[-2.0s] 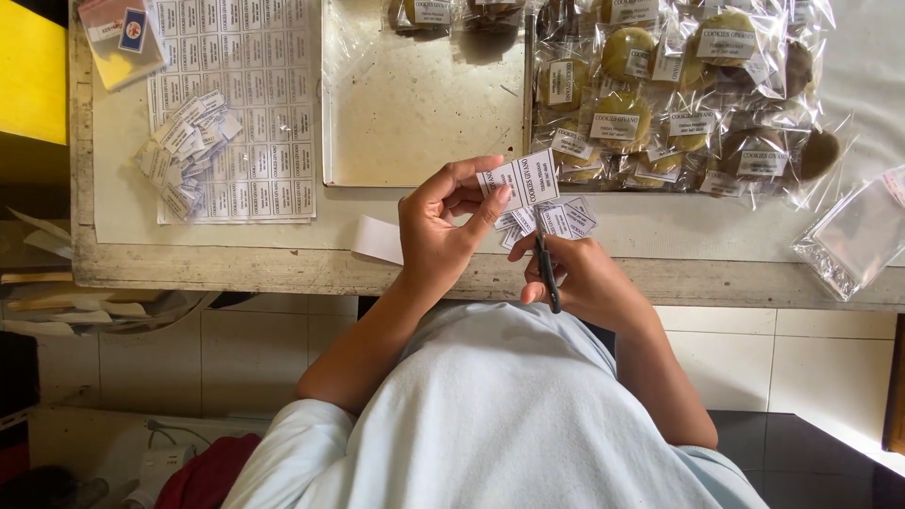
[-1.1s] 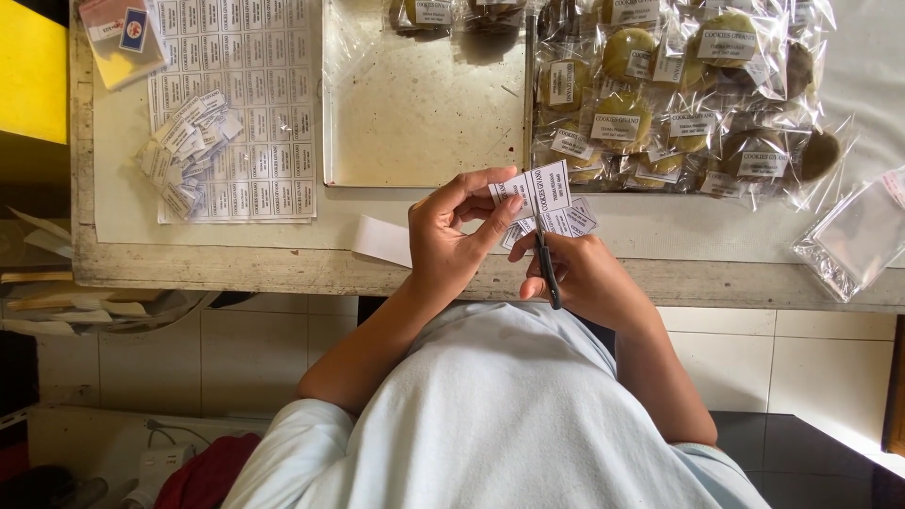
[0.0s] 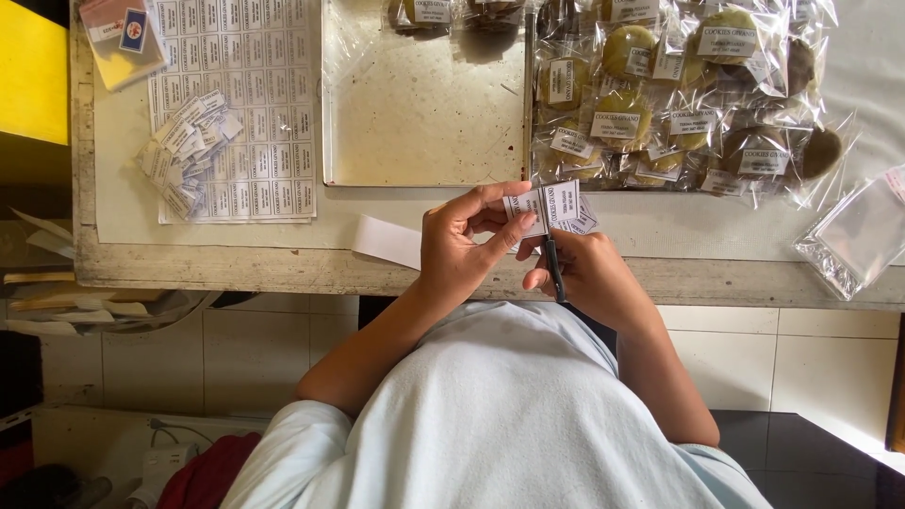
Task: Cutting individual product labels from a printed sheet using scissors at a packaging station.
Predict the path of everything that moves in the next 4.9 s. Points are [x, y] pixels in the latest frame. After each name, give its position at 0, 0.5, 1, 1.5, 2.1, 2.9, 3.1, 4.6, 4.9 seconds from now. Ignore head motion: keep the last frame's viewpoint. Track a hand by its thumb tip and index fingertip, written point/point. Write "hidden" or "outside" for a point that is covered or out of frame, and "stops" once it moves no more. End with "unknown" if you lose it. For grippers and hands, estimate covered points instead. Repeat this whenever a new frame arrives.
black-handled scissors: [550, 247] [555, 245] [597, 208] [595, 216] [550, 266] [556, 265] [558, 265] [561, 258] [563, 258]
white printed paper label: [525, 211] [522, 213] [529, 215] [494, 205] [522, 199] [533, 207] [535, 208] [536, 204] [541, 211]
left hand: [531, 221]/[528, 186] [526, 217]/[522, 190] [533, 229]/[517, 195] [499, 214]/[485, 182] [528, 210]/[509, 173] [537, 217]/[523, 179] [537, 219]/[523, 181] [538, 217]/[524, 178] [542, 226]/[532, 184]
right hand: [517, 284]/[530, 264] [522, 273]/[531, 265] [534, 218]/[546, 219] [547, 227]/[553, 226] [525, 324]/[521, 270] [534, 323]/[528, 274] [533, 324]/[527, 274] [531, 304]/[540, 275] [529, 304]/[536, 267]

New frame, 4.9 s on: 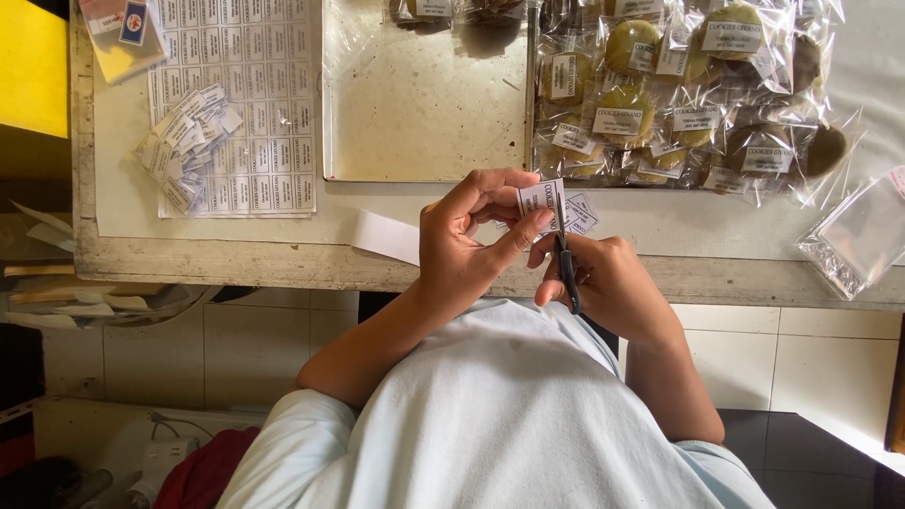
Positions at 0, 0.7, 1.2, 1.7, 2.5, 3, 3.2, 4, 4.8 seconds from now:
black-handled scissors: [564, 254] [565, 251] [563, 249] [562, 246] [544, 238] [605, 205] [602, 208] [547, 247] [550, 247]
white printed paper label: [542, 206] [541, 209] [540, 209] [542, 211] [524, 204] [525, 206] [523, 205] [515, 197] [518, 198]
left hand: [543, 222]/[533, 180] [544, 221]/[534, 183] [544, 223]/[534, 185] [546, 224]/[538, 188] [530, 211]/[523, 184] [523, 212]/[527, 168] [523, 207]/[519, 164] [515, 196]/[497, 161] [519, 199]/[499, 165]
right hand: [529, 301]/[537, 264] [530, 295]/[541, 266] [530, 291]/[544, 266] [529, 285]/[543, 270] [516, 257]/[525, 260] [539, 214]/[547, 221] [540, 214]/[546, 222] [515, 293]/[517, 258] [520, 293]/[516, 254]

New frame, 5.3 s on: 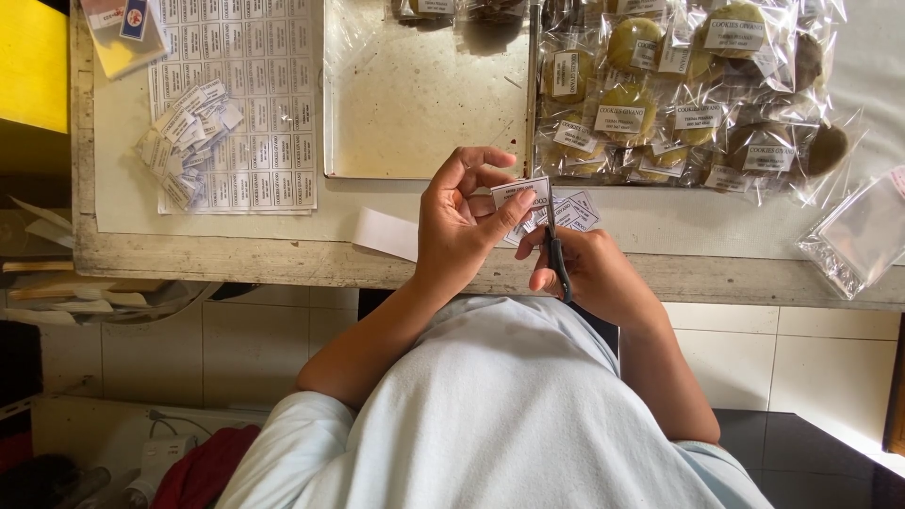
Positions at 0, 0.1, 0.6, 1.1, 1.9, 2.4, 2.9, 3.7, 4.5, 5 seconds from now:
black-handled scissors: [553, 243] [553, 243] [555, 240] [557, 240] [558, 243] [587, 228] [592, 215] [543, 248] stops
left hand: [523, 197]/[504, 162] [524, 196]/[504, 161] [523, 196]/[504, 161] [527, 198]/[516, 172] [533, 206]/[532, 187] [535, 210]/[536, 192] [530, 207]/[519, 163] [523, 189]/[499, 154] [523, 192]/[496, 160] [521, 192]/[495, 160]
right hand: [523, 287]/[522, 256] [522, 285]/[524, 256] [522, 283]/[527, 262] [523, 283]/[530, 261] [525, 281]/[534, 268] [539, 250]/[544, 233] [525, 230]/[540, 236] [514, 301]/[506, 252] [512, 295]/[509, 252] [513, 287]/[516, 257]

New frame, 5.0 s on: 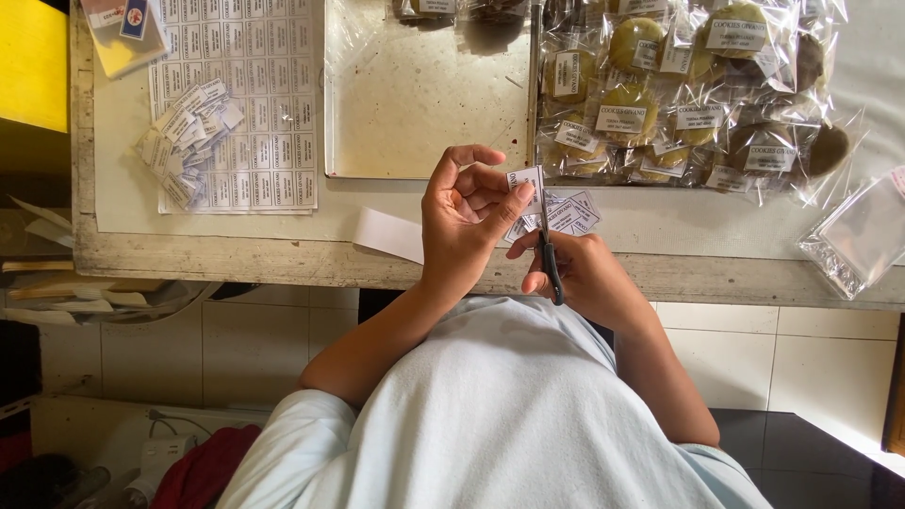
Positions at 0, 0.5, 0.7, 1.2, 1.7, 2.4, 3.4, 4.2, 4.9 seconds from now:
black-handled scissors: [546, 243] [546, 240] [546, 239] [548, 239] [549, 238] [553, 237] [558, 230] [590, 209] [674, 205]
white printed paper label: [525, 189] [525, 189] [525, 189] [529, 192] [530, 194] [532, 203] [529, 206] [526, 201] [627, 225]
left hand: [523, 192]/[497, 160] [524, 192]/[495, 159] [524, 191]/[495, 159] [527, 193]/[500, 163] [529, 194]/[502, 164] [532, 201]/[508, 169] [533, 206]/[515, 179] [526, 222]/[523, 176] [529, 212]/[516, 182]
right hand: [514, 287]/[518, 256] [516, 284]/[520, 259] [518, 281]/[522, 259] [517, 282]/[523, 258] [519, 280]/[526, 258] [517, 279]/[525, 258] [518, 265]/[531, 258] [540, 223]/[548, 221] [644, 215]/[650, 225]

